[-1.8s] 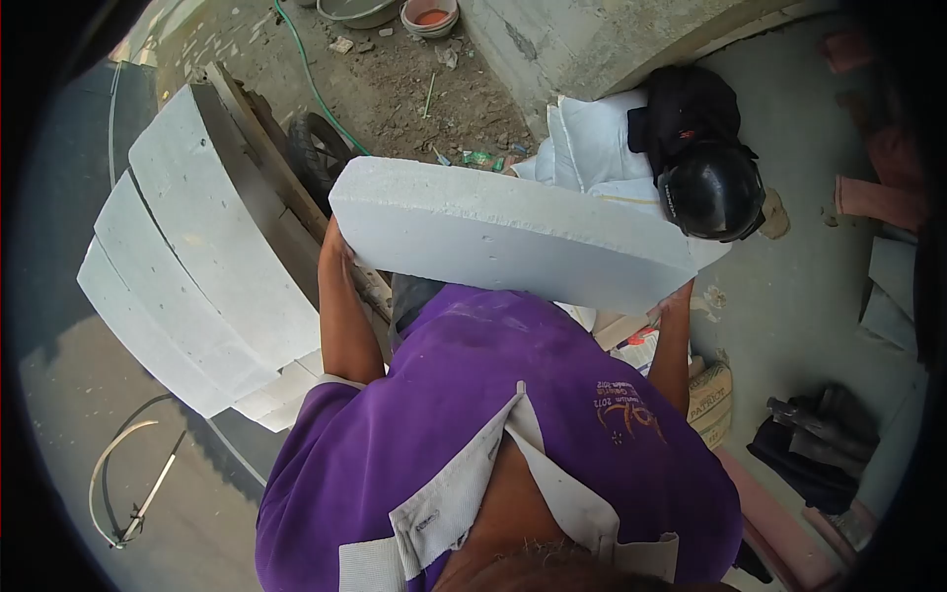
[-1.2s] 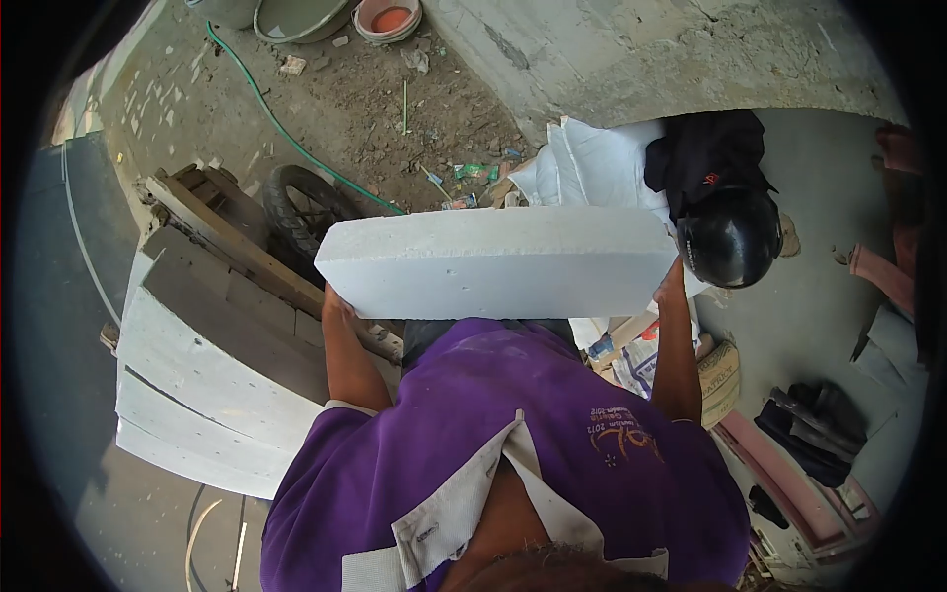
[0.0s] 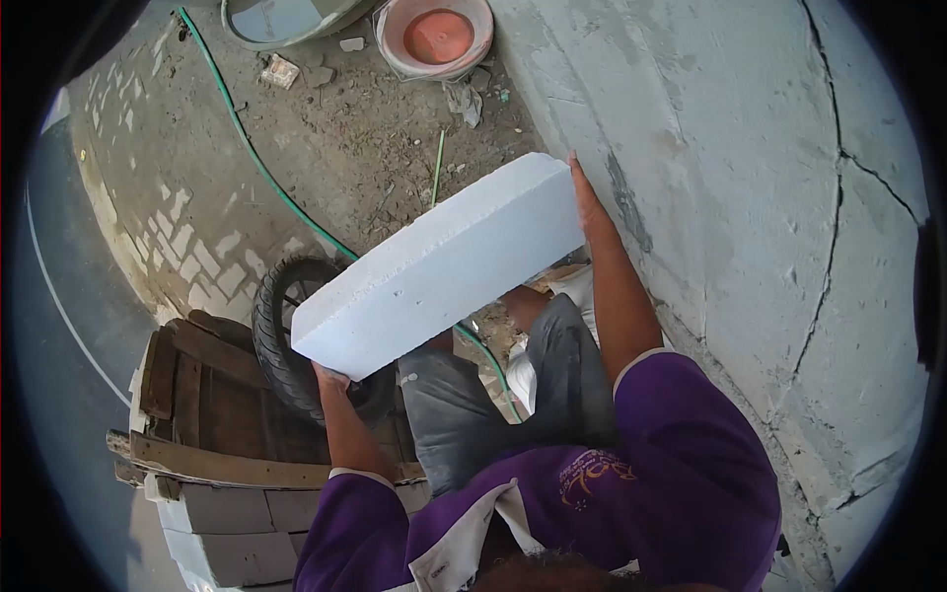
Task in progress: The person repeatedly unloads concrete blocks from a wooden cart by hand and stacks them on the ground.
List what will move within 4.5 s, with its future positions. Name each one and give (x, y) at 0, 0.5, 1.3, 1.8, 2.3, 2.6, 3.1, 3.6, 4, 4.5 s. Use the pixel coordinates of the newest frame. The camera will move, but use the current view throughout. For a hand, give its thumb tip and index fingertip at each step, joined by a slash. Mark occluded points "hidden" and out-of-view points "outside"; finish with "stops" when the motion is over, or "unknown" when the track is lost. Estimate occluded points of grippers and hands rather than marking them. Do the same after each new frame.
white concrete block: (440, 263) (417, 168) (423, 150) (415, 147) stops
white concrete block: (237, 559) (237, 559) (237, 559) (237, 559) (237, 559) (237, 559) (237, 559) (300, 535) (302, 505) (300, 520)
small orange plastic bucket: (435, 34) (435, 34) (435, 34) (420, 29) (411, 25) (388, 47) stops
left hand: (312, 333)/(330, 319) (317, 220)/(333, 212) (328, 200)/(344, 206) (355, 237)/(362, 237) (354, 253)/(367, 253) (360, 262)/(371, 261) (387, 524)/(369, 506) outside outside/(384, 569) (376, 580)/(380, 555)
right hand: (570, 151)/(544, 163) (501, 94)/(515, 107) (471, 131)/(477, 142) (453, 53)/(456, 51) (438, 39)/(446, 34) (424, 56)/(438, 62) (528, 308)/(529, 298) (420, 448)/(434, 397) outside/(219, 591) outside/(234, 582)

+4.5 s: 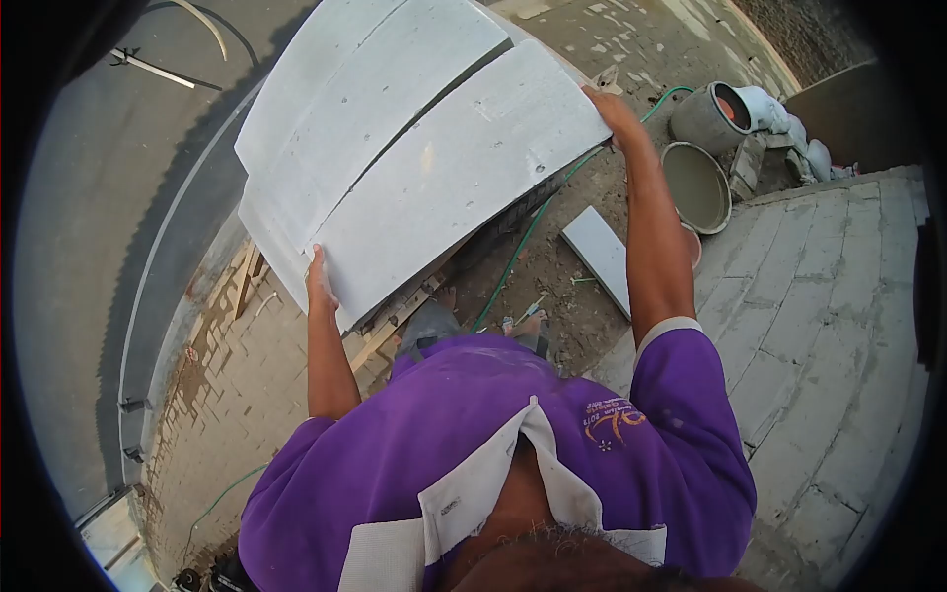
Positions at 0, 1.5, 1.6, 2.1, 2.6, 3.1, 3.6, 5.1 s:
white concrete block: (459, 170) (597, 325) (590, 320) (585, 297) (588, 291) (591, 289) (594, 287) (603, 270)
left hand: (317, 245)/(326, 255) (542, 250)/(521, 254) (540, 252)/(521, 254) (547, 242)/(535, 242) (551, 247)/(536, 245) (550, 254)/(545, 259) (555, 247)/(549, 251) (568, 245)/(563, 252)
right hand: (581, 88)/(578, 108) (658, 359)/(643, 367) (646, 353)/(632, 360) (627, 326)/(619, 336) (612, 339)/(599, 350) (613, 330)/(606, 327) (615, 324)/(606, 320) (671, 261)/(670, 264)

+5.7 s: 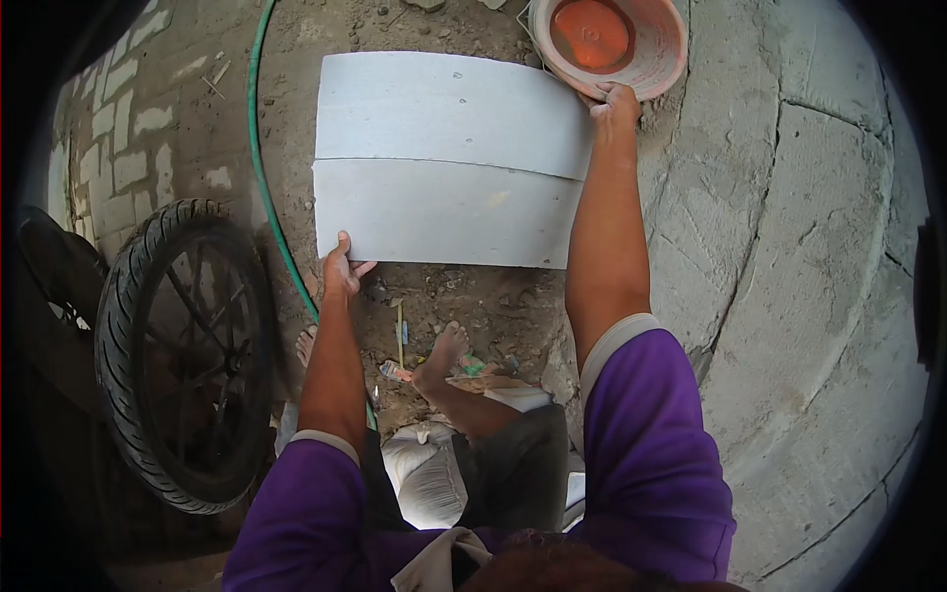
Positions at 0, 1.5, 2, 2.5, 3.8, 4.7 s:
white concrete block: (448, 213) (465, 208) (459, 204) (454, 191) stops
left hand: (344, 230)/(355, 237) (322, 205)/(276, 201) (358, 134)/(331, 133) (416, 504)/(388, 467) unknown
right hand: (602, 82)/(610, 82) (453, 410)/(466, 395) (449, 406)/(461, 388) (479, 514)/(478, 499) unknown

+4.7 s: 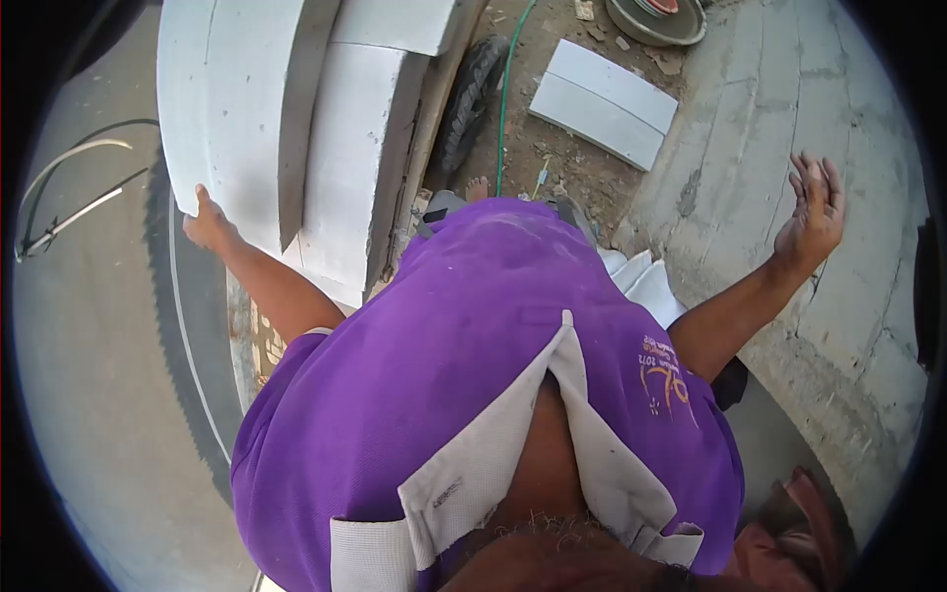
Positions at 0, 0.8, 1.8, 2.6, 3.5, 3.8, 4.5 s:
white concrete block: (263, 111) (249, 109) (271, 104) (371, 159) (603, 207) (623, 212) (573, 174)
left hand: (205, 185)/(195, 209) (255, 215)/(260, 230) (230, 222)/(248, 218) (259, 247)/(270, 248) (406, 197)/(405, 202) (503, 144)/(486, 151) (520, 127)/(504, 132)
right hand: (816, 170)/(822, 160) (770, 131)/(769, 124) outside (418, 41)/(430, 71) (736, 184)/(708, 182) (746, 224)/(722, 221) (639, 182)/(633, 193)

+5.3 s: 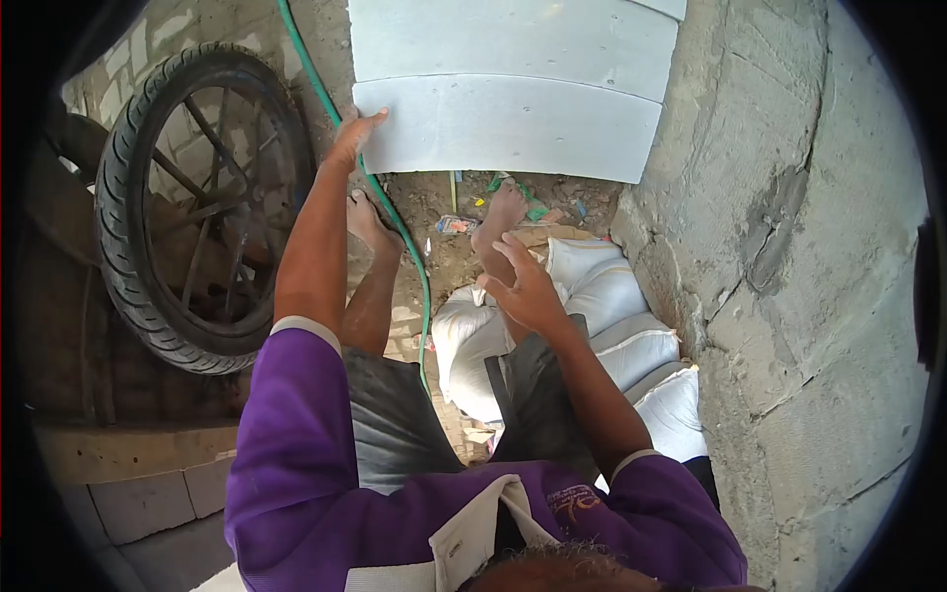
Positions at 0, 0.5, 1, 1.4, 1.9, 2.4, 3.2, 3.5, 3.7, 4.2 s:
white concrete block: (105, 513) (105, 513) (100, 516) (81, 466) (91, 456) (160, 538) (206, 585) outside outside outside
left hand: (383, 110)/(359, 107) (430, 552)/(393, 500) outside/(204, 578) (162, 525)/(170, 508) (158, 522)/(161, 498) (186, 534)/(191, 514) (154, 562)/(151, 545) (166, 586)/(164, 567) outside unknown
right hand: (491, 275)/(506, 239) (707, 566)/(763, 465) unknown

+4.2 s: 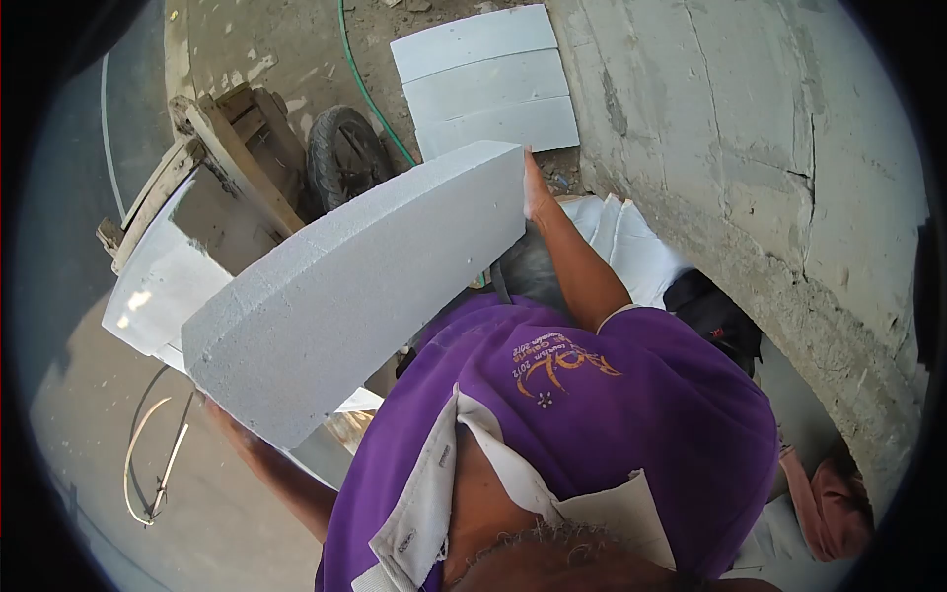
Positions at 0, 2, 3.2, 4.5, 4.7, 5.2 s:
white concrete block: (360, 284) (546, 78) (493, 55) stops
white concrete block: (166, 266) (166, 266) (166, 266) (251, 222) (281, 210) (306, 216)
left hand: (204, 380)/(226, 357) (537, 14)/outside (260, 382)/(249, 389) (220, 333)/(213, 339) unknown
right hand: (526, 147)/(495, 154) (577, 130)/(568, 136) (230, 207)/(248, 169) (357, 154)/(349, 114) (431, 118)/(418, 108) (476, 95)/(440, 101)

